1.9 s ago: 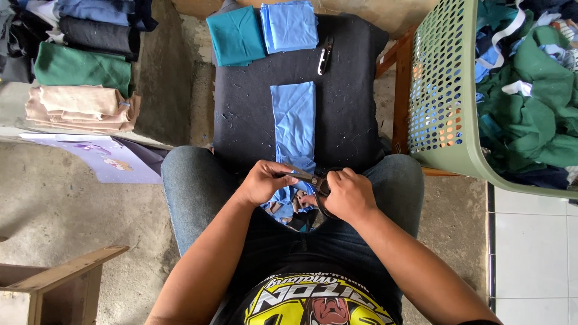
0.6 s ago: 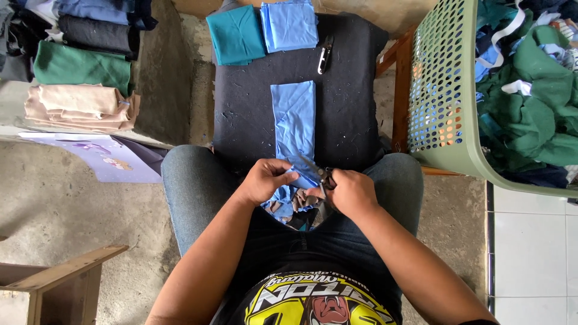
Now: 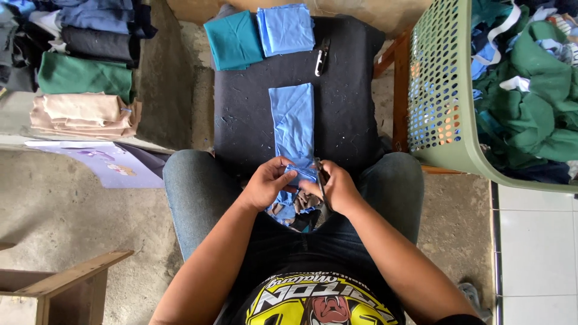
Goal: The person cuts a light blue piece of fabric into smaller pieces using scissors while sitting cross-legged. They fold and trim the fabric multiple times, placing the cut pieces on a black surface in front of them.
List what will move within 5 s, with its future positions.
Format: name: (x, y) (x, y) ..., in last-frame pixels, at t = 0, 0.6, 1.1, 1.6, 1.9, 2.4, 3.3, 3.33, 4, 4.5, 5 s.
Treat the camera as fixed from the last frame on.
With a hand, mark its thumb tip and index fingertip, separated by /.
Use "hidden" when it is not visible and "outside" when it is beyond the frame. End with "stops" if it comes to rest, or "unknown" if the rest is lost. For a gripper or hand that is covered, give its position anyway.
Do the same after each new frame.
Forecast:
black-handled scissors: (321, 177) (328, 169) (342, 185) (335, 188) (333, 187) (331, 186) (337, 184) (336, 184) (348, 150) (347, 120) (344, 115)
left hand: (294, 172)/(296, 168) (304, 181)/(302, 173) (303, 184)/(305, 174) (304, 187)/(306, 176) (303, 187)/(306, 178) (303, 186)/(304, 177) (302, 181)/(303, 172) (302, 181)/(304, 172) (298, 219)/(304, 207) (284, 145)/(278, 121) (281, 141)/(279, 140)
right hand: (300, 184)/(312, 172) (307, 180)/(311, 175) (330, 220)/(353, 193) (323, 220)/(345, 189) (325, 215)/(344, 191) (331, 196)/(348, 193) (334, 194)/(348, 189) (333, 195)/(347, 189) (338, 169)/(355, 167) (339, 140)/(358, 137) (331, 134)/(333, 128)

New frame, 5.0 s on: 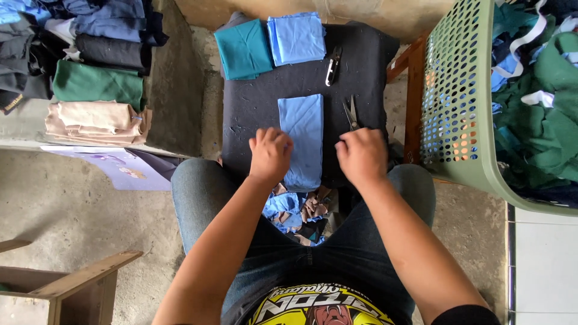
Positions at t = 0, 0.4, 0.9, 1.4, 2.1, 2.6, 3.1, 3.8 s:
light blue rectangular fabric strip: (303, 142) (303, 142) (303, 142) (303, 142) (301, 139) (308, 147) (304, 158) (320, 176)
left hand: (290, 149)/(288, 148) (291, 177)/(293, 171) (288, 168)/(300, 160) (282, 152)/(274, 137) (285, 124)/(274, 116) (297, 133)/(287, 140) (286, 147)/(287, 145) (307, 181)/(307, 166)
right hand: (341, 144)/(343, 138) (307, 170)/(309, 166) (301, 201)/(306, 200) (317, 161)/(323, 158) (306, 125)/(319, 128) (323, 134)/(323, 128) (318, 158)/(331, 124) (332, 178)/(338, 164)

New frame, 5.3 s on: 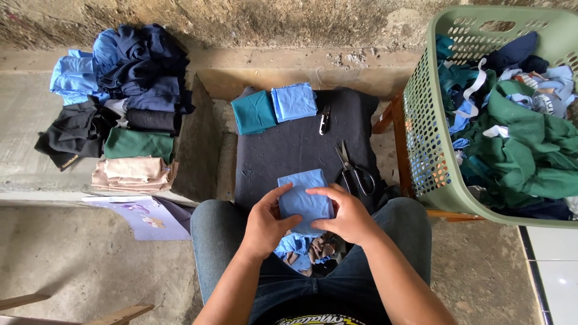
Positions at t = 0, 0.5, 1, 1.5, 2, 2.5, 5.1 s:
light blue rectangular fabric strip: (304, 201) (306, 207) (303, 208) (300, 181) (293, 97) (296, 89) (294, 103)
left hand: (302, 222)/(292, 187) (298, 230)/(292, 197) (295, 199)/(280, 178) (302, 200)/(298, 172) (291, 114)/(286, 90) (290, 115)/(290, 93) (312, 186)/(296, 164)
right hand: (310, 230)/(308, 192) (315, 222)/(310, 199) (308, 216)/(320, 182) (305, 198)/(302, 171) (299, 112)/(297, 87) (284, 117)/(291, 90) (470, 128)/(475, 135)

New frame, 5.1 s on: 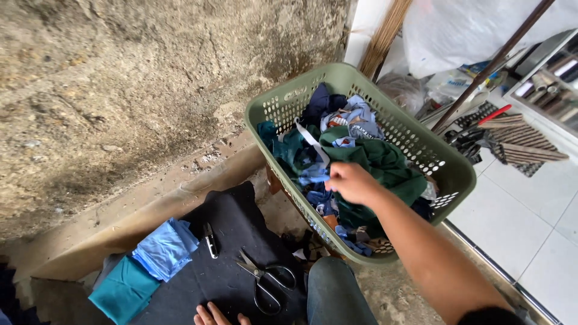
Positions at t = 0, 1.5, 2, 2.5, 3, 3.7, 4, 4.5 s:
light blue triangular fabric piece: hidden outside outside outside outside outside (207, 323) (211, 316)
left hand: (240, 311)/(208, 303) outside outside outside outside outside outside outside
right hand: (326, 185)/(333, 189) outside outside outside (245, 281)/(246, 273) (245, 257)/(240, 247) outside outside

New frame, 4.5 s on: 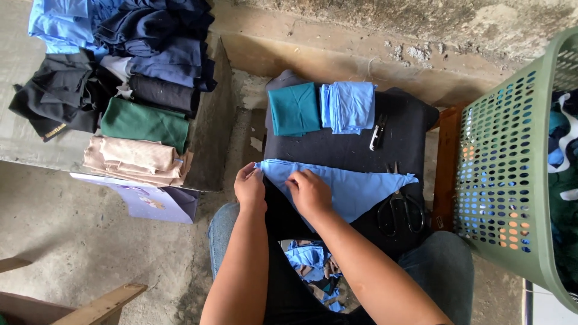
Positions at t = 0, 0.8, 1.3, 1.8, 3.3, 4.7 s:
left hand: (259, 170)/(252, 165) (264, 168)/(255, 164) (259, 167)/(256, 165) (262, 166)/(261, 158) (279, 182)/(276, 178) (291, 182)/(278, 174)
right hand: (287, 183)/(291, 180) (283, 171)/(284, 164) (284, 170)/(284, 169) (288, 171)/(288, 162) (387, 178)/(390, 173) (406, 178)/(406, 172)

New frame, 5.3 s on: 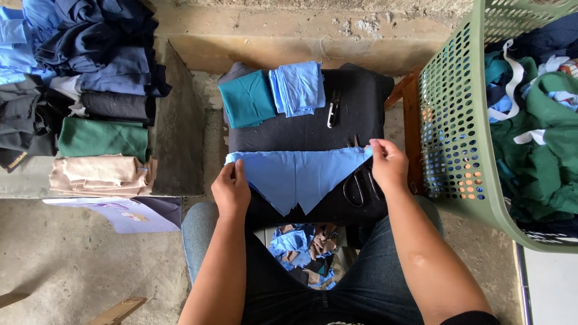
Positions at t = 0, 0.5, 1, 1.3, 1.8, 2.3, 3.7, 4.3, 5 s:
black-handled scissors: (359, 175) (359, 175) (359, 175) (359, 175) (359, 175) (359, 175) (359, 175) (361, 169) (357, 222)
light blue triangular fabric piece: (298, 177) (287, 172) (298, 176) (299, 176) (294, 178) (295, 179) (302, 174) stops
left hand: (238, 163)/(242, 170) (331, 170)/(328, 172) (268, 170)/(272, 157) (268, 164)/(267, 152) (269, 157)/(268, 157) (283, 165)/(281, 155) (295, 159)/(293, 154) (285, 188)/(293, 180) (283, 201)/(298, 180)
right hand: (371, 144)/(370, 142) (318, 157)/(323, 150) (351, 156)/(353, 148) (360, 154)/(366, 146) (307, 160)/(306, 147) (304, 158)/(314, 153) (348, 148)/(351, 148) (360, 186)/(373, 176) (348, 233)/(351, 223)

